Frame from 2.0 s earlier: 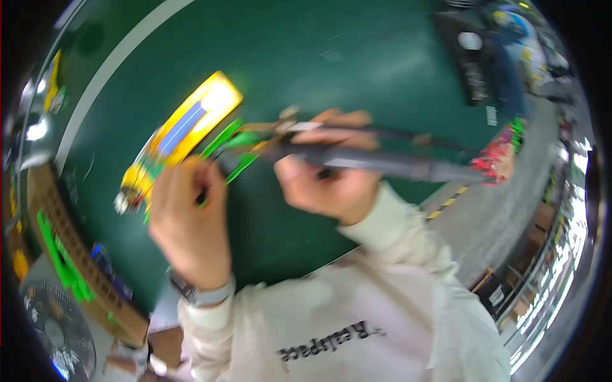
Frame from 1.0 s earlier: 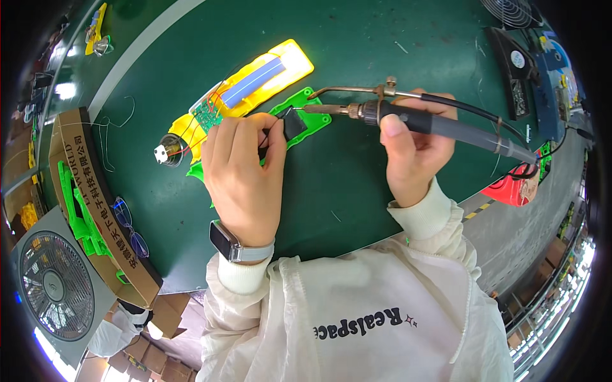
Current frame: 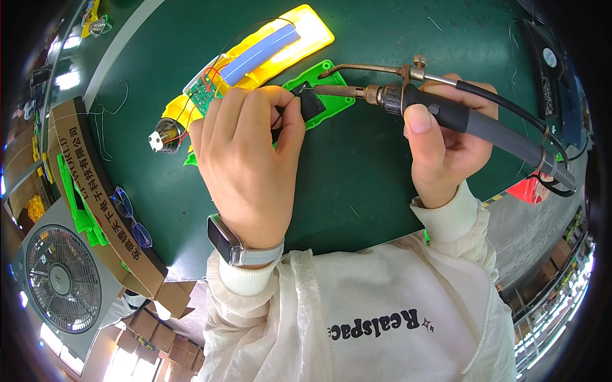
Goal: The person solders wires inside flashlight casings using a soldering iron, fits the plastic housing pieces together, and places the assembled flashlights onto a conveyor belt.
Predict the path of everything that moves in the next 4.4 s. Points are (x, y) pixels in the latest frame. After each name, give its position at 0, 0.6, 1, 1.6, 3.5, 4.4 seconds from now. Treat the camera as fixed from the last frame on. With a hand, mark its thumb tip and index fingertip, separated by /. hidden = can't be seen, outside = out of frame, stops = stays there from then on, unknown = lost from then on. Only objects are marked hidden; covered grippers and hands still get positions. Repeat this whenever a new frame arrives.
soldering iron: (442, 111) (440, 111) (436, 112) (437, 116) (430, 144) (426, 144)
right hand: (395, 113)/(433, 86) (388, 111)/(433, 88) (385, 113)/(425, 89) (389, 120)/(426, 91) (373, 158)/(422, 111) (373, 163)/(420, 117)

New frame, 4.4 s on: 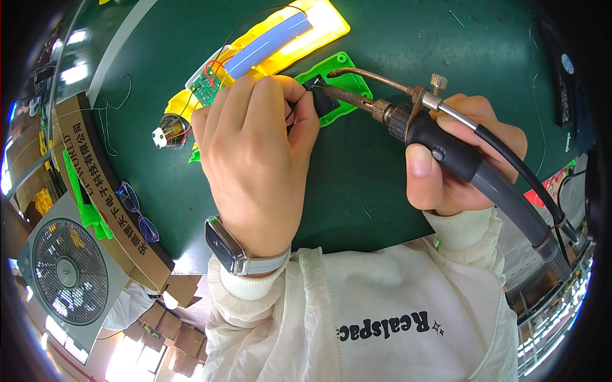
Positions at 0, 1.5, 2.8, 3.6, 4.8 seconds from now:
right hand: (390, 167)/(443, 120) (396, 163)/(444, 118) (399, 159)/(434, 124) stops

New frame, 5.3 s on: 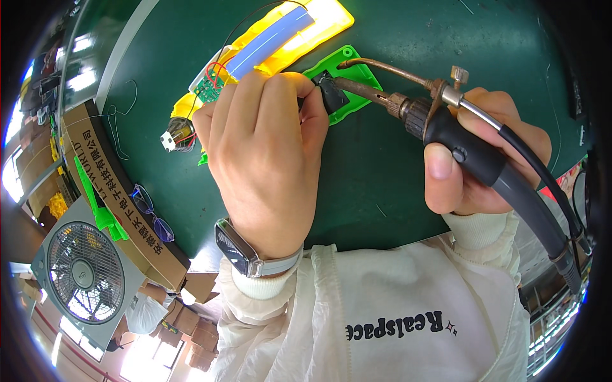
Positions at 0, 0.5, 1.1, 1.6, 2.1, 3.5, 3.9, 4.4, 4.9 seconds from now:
soldering iron: (466, 149) (461, 146) (461, 150) (475, 148) (515, 132) (541, 90) hidden hidden hidden
green flashlight half with black panel: (331, 95) (330, 96) (331, 95) (331, 95) (331, 94) (341, 76) stops
left hand: (299, 97)/(297, 97) (300, 96)/(298, 96) (300, 95)/(298, 95) (302, 96)/(298, 95) (299, 97)/(297, 97) (323, 62)/(314, 56) (309, 93)/(300, 72) (243, 139)/(237, 126) (237, 141)/(229, 127)
right hand: (413, 159)/(452, 120) (415, 157)/(450, 119) (415, 155)/(453, 119) (419, 165)/(455, 116) (485, 138)/(520, 93) (526, 77)/(552, 81) unknown

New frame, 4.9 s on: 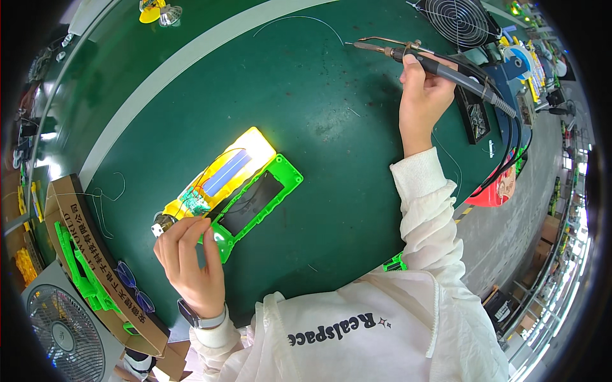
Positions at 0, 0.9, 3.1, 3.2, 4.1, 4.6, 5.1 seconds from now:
soldering iron: (432, 66) (444, 70) (441, 111) (441, 112) (430, 114) (403, 138) (398, 181)
yellow flashlight half with battery and wiring: (218, 180) (218, 180) (198, 220) (202, 221) (205, 210) stops
green flashlight half with black panel: (251, 205) (252, 204) (236, 201) (241, 199) (254, 194) (267, 203) (267, 203)
left hand: (207, 232)/(203, 223) (207, 232)/(183, 216) (250, 248)/(232, 254) (260, 251)/(239, 252) (271, 262)/(269, 224) (246, 247)/(247, 222) (230, 253)/(234, 240)
right hand: (403, 54)/(418, 53) (426, 57)/(437, 59) (421, 98)/(426, 97) (421, 99)/(426, 97) (415, 107)/(418, 101) (394, 136)/(392, 126) (388, 179)/(394, 158)

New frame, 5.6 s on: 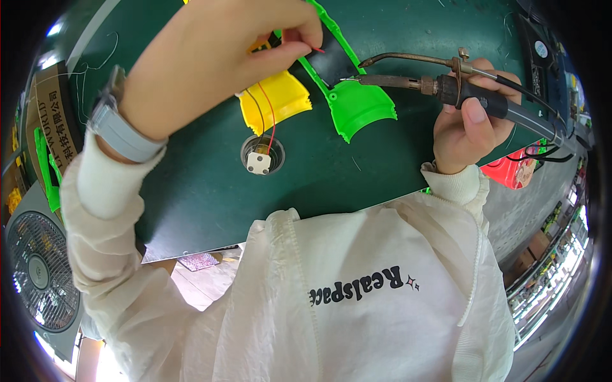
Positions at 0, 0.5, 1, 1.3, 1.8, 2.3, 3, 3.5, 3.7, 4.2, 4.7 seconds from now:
soldering iron: (480, 99) (506, 110) (502, 116) (499, 114) (491, 111) (488, 105) (482, 106) (464, 118) (461, 123) (454, 111) (469, 109)
left hand: (304, 56)/(303, 41) (331, 70)/(315, 44) (321, 55)/(317, 45) (334, 63)/(321, 41) (305, 60)/(311, 49) (309, 66)/(306, 55) (318, 55)/(316, 45) (326, 52)/(314, 49) (318, 52)/(302, 45) (319, 39)/(309, 32) (321, 51)/(305, 48)
right hand: (472, 101)/(479, 68) (509, 117)/(509, 86) (503, 126)/(509, 93) (500, 123)/(505, 88) (487, 113)/(492, 81) (482, 104)/(491, 75) (476, 111)/(485, 79) (442, 125)/(472, 92) (435, 129)/(469, 98) (430, 117)/(458, 90) (449, 110)/(466, 90)

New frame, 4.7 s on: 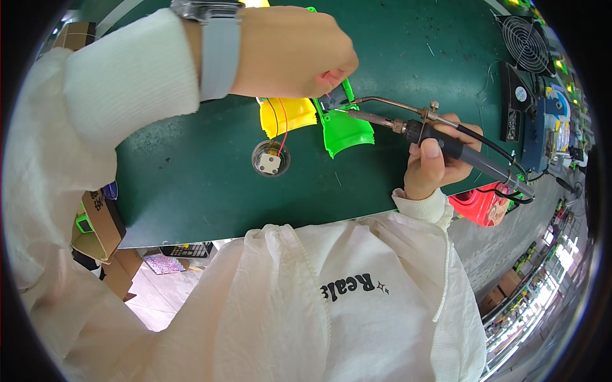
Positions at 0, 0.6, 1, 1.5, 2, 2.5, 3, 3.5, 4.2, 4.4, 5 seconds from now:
soldering iron: (438, 141) (436, 140) (436, 138) (431, 140) (436, 141) (436, 141) (436, 140) (417, 141) (413, 135) (410, 133) (426, 161)
left hand: (325, 81)/(312, 76) (322, 90)/(315, 85) (320, 82)/(317, 74) (315, 96)/(303, 85) (320, 82)/(305, 79) (316, 81)/(305, 79) (304, 80)/(298, 70) (294, 98)/(298, 86) (289, 90)/(290, 79) (295, 85)/(292, 75) (294, 97)/(300, 88)
right hand: (420, 140)/(439, 126) (422, 142)/(443, 125) (427, 143)/(443, 124) (412, 143)/(431, 126) (419, 145)/(432, 127) (419, 144)/(433, 127) (418, 141)/(433, 125) (391, 144)/(416, 126) (384, 133)/(409, 121) (383, 131)/(406, 119) (413, 159)/(430, 145)

